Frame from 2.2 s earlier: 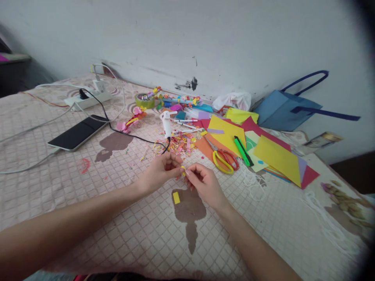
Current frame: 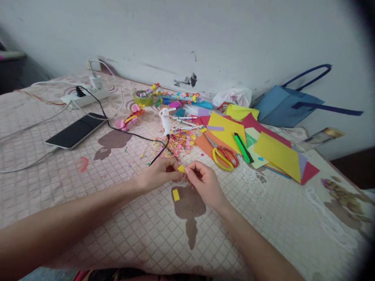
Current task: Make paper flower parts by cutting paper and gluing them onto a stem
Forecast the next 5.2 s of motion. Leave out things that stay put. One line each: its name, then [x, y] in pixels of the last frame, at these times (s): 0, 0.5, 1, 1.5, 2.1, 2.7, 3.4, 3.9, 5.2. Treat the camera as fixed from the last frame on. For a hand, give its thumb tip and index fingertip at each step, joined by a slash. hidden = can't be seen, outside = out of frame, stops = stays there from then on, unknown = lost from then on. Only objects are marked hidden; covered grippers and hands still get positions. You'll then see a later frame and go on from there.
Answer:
small yellow paper piece: [182, 169] [183, 166] [184, 168] [181, 168] [182, 171] [182, 160] [193, 150] [191, 161] [188, 168]
red and yellow scissors: [220, 154] [220, 154] [220, 154] [220, 154] [220, 154] [217, 151] [214, 145] [210, 150] [208, 161]
left hand: [186, 176]/[180, 178] [185, 166]/[179, 171] [184, 167]/[178, 171] [182, 160]/[179, 169] [185, 169]/[180, 172] [183, 158]/[178, 162] [195, 151]/[187, 154] [192, 160]/[186, 164] [192, 165]/[186, 169]
right hand: [186, 169]/[188, 177] [186, 167]/[187, 176] [185, 170]/[188, 176] [186, 168]/[186, 175] [185, 170]/[185, 177] [220, 156]/[227, 155] [200, 149]/[205, 148] [198, 154]/[204, 155] [191, 165]/[198, 167]

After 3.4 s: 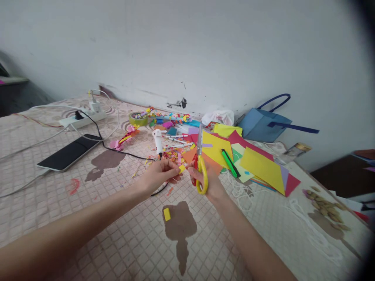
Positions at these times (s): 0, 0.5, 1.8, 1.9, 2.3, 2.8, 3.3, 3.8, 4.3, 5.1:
small yellow paper piece: [182, 169] [180, 178] [178, 186] [177, 181] [170, 168] [172, 169] [159, 153] [157, 155] [177, 182] [173, 175]
red and yellow scissors: [200, 163] [197, 168] [195, 179] [196, 179] [192, 179] [191, 182] [204, 173] [227, 166] [198, 176] [198, 180]
left hand: [184, 170]/[177, 172] [182, 177]/[176, 182] [182, 183]/[176, 187] [179, 178]/[174, 183] [172, 165]/[167, 171] [173, 167]/[169, 173] [159, 151]/[156, 155] [158, 154]/[154, 159] [178, 180]/[173, 186] [176, 172]/[170, 178]
right hand: [188, 168]/[193, 166] [186, 172]/[193, 172] [180, 183]/[187, 184] [183, 180]/[187, 184] [191, 174]/[182, 183] [191, 174]/[179, 189] [206, 165]/[194, 178] [233, 156]/[217, 164] [182, 182]/[186, 181] [191, 177]/[185, 183]

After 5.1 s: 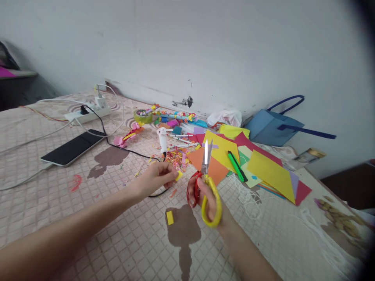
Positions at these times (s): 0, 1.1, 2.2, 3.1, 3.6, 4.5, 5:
small yellow paper piece: [178, 176] [171, 160] stops
red and yellow scissors: [205, 183] [187, 196] stops
left hand: [182, 174]/[175, 180] [173, 160]/[170, 164] [173, 160]/[170, 164] [171, 158]/[168, 162] stops
right hand: [197, 180]/[191, 186] [177, 200]/[186, 204] [177, 200]/[186, 204] [177, 200]/[186, 205] [184, 195]/[184, 204] [180, 197]/[187, 205] [179, 198]/[186, 204]

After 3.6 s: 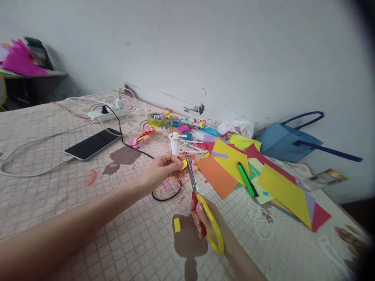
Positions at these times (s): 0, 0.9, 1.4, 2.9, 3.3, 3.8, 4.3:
right hand: [195, 203]/[192, 211] [190, 205]/[196, 214] [189, 205]/[195, 212] [193, 203]/[195, 212] [190, 206]/[194, 214] stops

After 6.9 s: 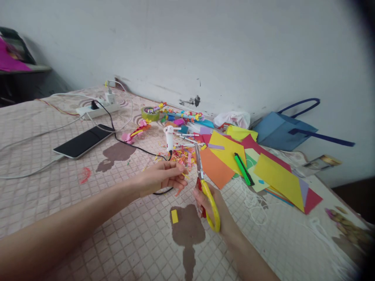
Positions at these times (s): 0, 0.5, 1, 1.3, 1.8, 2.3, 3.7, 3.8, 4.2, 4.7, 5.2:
small yellow paper piece: [183, 173] [180, 163] [177, 159] [177, 158] [179, 155] [186, 152] [182, 153] stops
red and yellow scissors: [203, 188] [200, 190] [198, 192] [197, 192] [197, 193] [200, 193] [196, 192] stops
left hand: [187, 170]/[187, 174] [181, 163]/[179, 165] [179, 160]/[178, 158] [179, 160]/[177, 160] [180, 154]/[179, 152] [187, 152]/[184, 149] [184, 154]/[181, 153] [184, 154]/[181, 153] [184, 153]/[180, 153] stops
right hand: [192, 190]/[198, 197] [189, 192]/[195, 199] [190, 195]/[196, 205] [189, 194]/[196, 203] [189, 194]/[195, 203] [191, 191]/[197, 200] [186, 193]/[194, 201] stops

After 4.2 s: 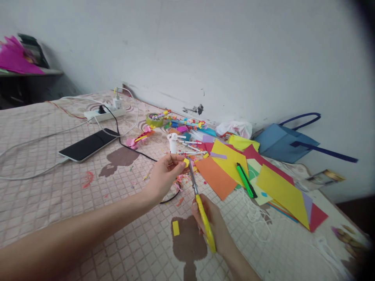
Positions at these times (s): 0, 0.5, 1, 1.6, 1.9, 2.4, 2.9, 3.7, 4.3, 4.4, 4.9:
right hand: [188, 203]/[195, 212] [189, 203]/[195, 212] [189, 204]/[195, 213] [189, 203]/[195, 213] [195, 203]/[196, 213] [192, 204]/[196, 214] [192, 206]/[197, 215] [191, 207]/[198, 214] [195, 202]/[199, 213] [197, 201]/[200, 213] [195, 204]/[196, 212]

